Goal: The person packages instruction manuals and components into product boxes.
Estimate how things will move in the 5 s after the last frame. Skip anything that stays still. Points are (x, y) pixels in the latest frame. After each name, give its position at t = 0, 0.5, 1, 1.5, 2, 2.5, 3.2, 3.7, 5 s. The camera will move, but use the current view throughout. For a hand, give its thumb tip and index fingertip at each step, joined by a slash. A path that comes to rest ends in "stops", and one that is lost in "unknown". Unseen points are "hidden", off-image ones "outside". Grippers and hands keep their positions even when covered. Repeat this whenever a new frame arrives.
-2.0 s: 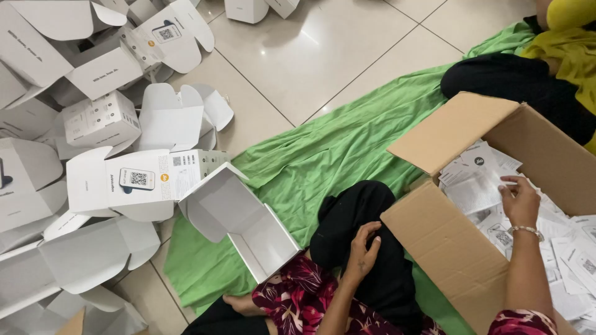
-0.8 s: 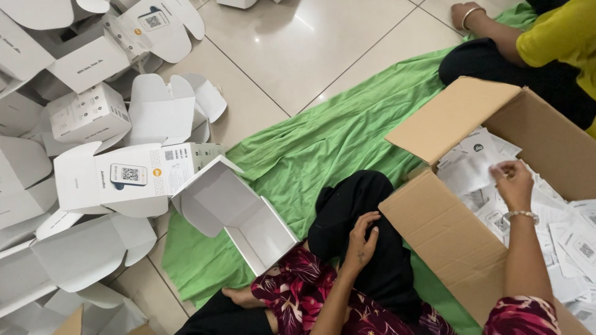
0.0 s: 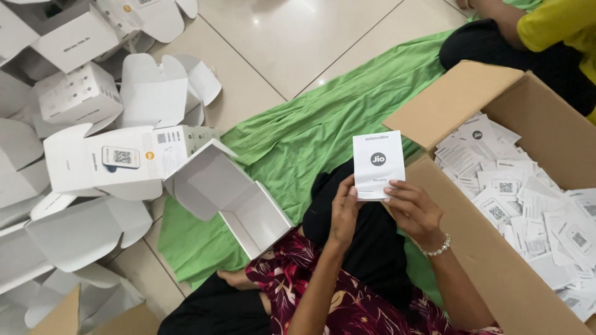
white leaflet with Jio logo: (378, 165) (355, 180) (354, 213) (355, 221) (351, 198) (365, 217) (366, 250) (369, 248) (354, 228)
white leaflet with QR code: (506, 186) (506, 186) (506, 186) (513, 150) (492, 147) (371, 201) (377, 229) (379, 225) (352, 213)
folded text instruction leaflet: hidden hidden hidden hidden hidden hidden (456, 167) (545, 140) (535, 156)
left hand: (354, 188)/(360, 175) (340, 193)/(336, 189) (344, 214)/(338, 205) (342, 224)/(343, 219) (336, 213)/(339, 203) (341, 213)/(340, 212) (351, 234)/(348, 222) (352, 232)/(349, 221) (333, 223)/(332, 212)
right hand: (386, 199)/(387, 198) (400, 188)/(399, 181) (492, 180)/(506, 157) (489, 183)/(496, 156) (457, 162)/(477, 151) (437, 160)/(439, 153) (455, 173)/(467, 159) (552, 144)/(564, 142) (456, 168)/(455, 160)

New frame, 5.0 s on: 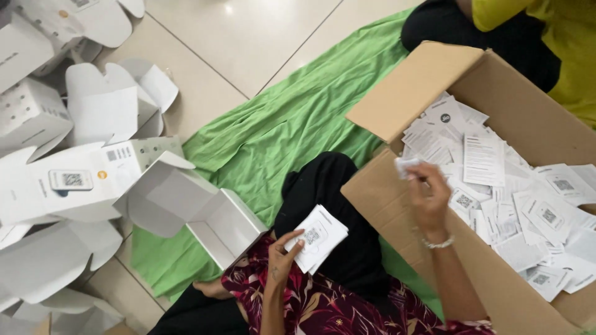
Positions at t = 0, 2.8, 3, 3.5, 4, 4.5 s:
white leaflet with QR code: (314, 237) (259, 225) stops
small white packet: (407, 167) hidden hidden (242, 226) (234, 231) (248, 233)
narrow folded white cardboard insert: hidden outside outside (203, 283) (234, 247) (243, 238)

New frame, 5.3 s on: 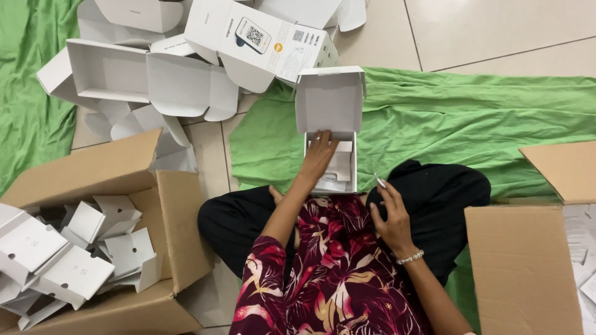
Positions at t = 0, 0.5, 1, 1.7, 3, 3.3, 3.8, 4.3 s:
small white packet: (380, 182) (349, 156) hidden hidden hidden hidden hidden hidden
narrow folded white cardboard insert: (335, 160) (334, 153) (335, 151) (338, 146) (335, 148) (332, 152) stops
left hand: (326, 150)/(334, 140) (320, 168)/(325, 164) (321, 163)/(323, 160) (327, 165)/(326, 166) (324, 155)/(324, 157) (323, 158)/(323, 160) (319, 177)/(320, 170) (317, 177)/(320, 169)
right hand: (372, 203)/(379, 184) (353, 178)/(352, 161) (351, 166)/(347, 169) (350, 161)/(352, 164) (345, 160)/(342, 161) (344, 159)/(340, 159) (348, 181)/(344, 169) (345, 179)/(344, 171)

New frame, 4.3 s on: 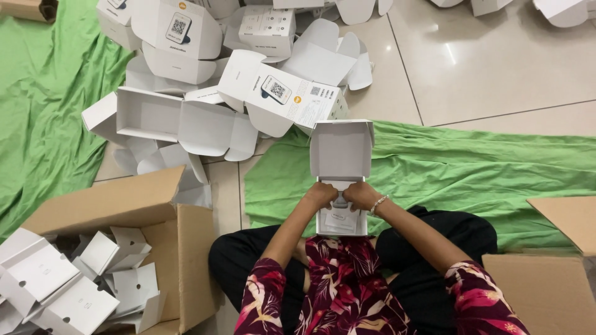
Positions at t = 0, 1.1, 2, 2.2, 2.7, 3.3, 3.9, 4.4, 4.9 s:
white product box with hinged lid: (342, 182) (342, 182) (335, 184) (336, 183) (336, 185) (335, 171) stops
white cardboard insert with holes: (80, 306) (80, 306) (80, 306) (75, 287) (78, 280) (303, 189) (344, 202) (348, 230) (345, 201)
left hand: (327, 208)/(329, 200) (326, 204)/(323, 194) (128, 276)/(98, 286) (120, 276)/(58, 315) (127, 273)/(74, 306) (320, 215)/(311, 205) (353, 248)/(342, 222) (317, 245)/(326, 189) (318, 220)/(324, 169)
right hand: (354, 210)/(353, 203) (351, 203)/(349, 192) (342, 227)/(345, 224) (342, 226)/(345, 222) (335, 231)/(337, 222) (328, 238)/(319, 227) (349, 240)/(372, 200) (374, 254)/(375, 194) (371, 225)/(365, 173)

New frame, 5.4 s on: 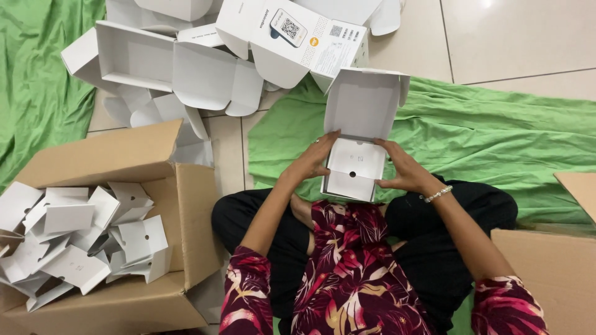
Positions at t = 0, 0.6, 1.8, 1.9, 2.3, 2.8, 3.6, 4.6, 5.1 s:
white product box with hinged lid: (359, 144) (360, 142) (363, 139) (362, 140) (361, 142) (359, 138) (360, 133) (357, 166) (354, 172)
white cardboard insert with holes: (355, 167) (355, 164) (358, 156) (357, 156) (358, 157) (356, 151) (358, 147) hidden hidden
left hand: (329, 173)/(339, 130) (322, 174)/(336, 141) (333, 181)/(337, 144) (334, 180)/(336, 144) (334, 183)/(337, 147) (337, 179)/(334, 145) (336, 147)/(308, 132) (326, 180)/(316, 163) (340, 161)/(310, 139)
right hand: (376, 184)/(377, 141) (368, 181)/(379, 135) (365, 160)/(376, 127) (362, 164)/(373, 128) (379, 178)/(372, 126) (379, 163)/(377, 134) (387, 139)/(401, 140) (385, 179)/(387, 166) (372, 164)/(390, 142)

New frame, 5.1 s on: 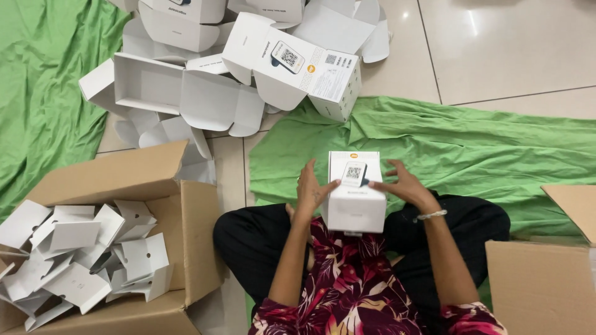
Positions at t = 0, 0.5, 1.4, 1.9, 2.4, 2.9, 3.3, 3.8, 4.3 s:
white product box with hinged lid: (355, 191) (352, 190) (464, 138) hidden hidden hidden hidden hidden hidden
white product box with printed flaps: (296, 62) (296, 62) (296, 62) (296, 62) (296, 62) (298, 62) (301, 64) (304, 63) (309, 85)
left hand: (341, 181)/(312, 159) (334, 184)/(325, 186) (389, 205)/(399, 187) (387, 207)/(396, 189) (392, 205)/(396, 190) (349, 92)/(339, 69) (346, 99)/(340, 68) (326, 98)/(309, 105) (332, 93)/(334, 72)
right hand: (371, 183)/(388, 162) (366, 197)/(377, 179) (483, 148)/(490, 150) outside (391, 161)/(387, 159) (360, 177)/(373, 161) (363, 176)/(368, 162) (365, 172)/(367, 161) (377, 162)/(373, 156)

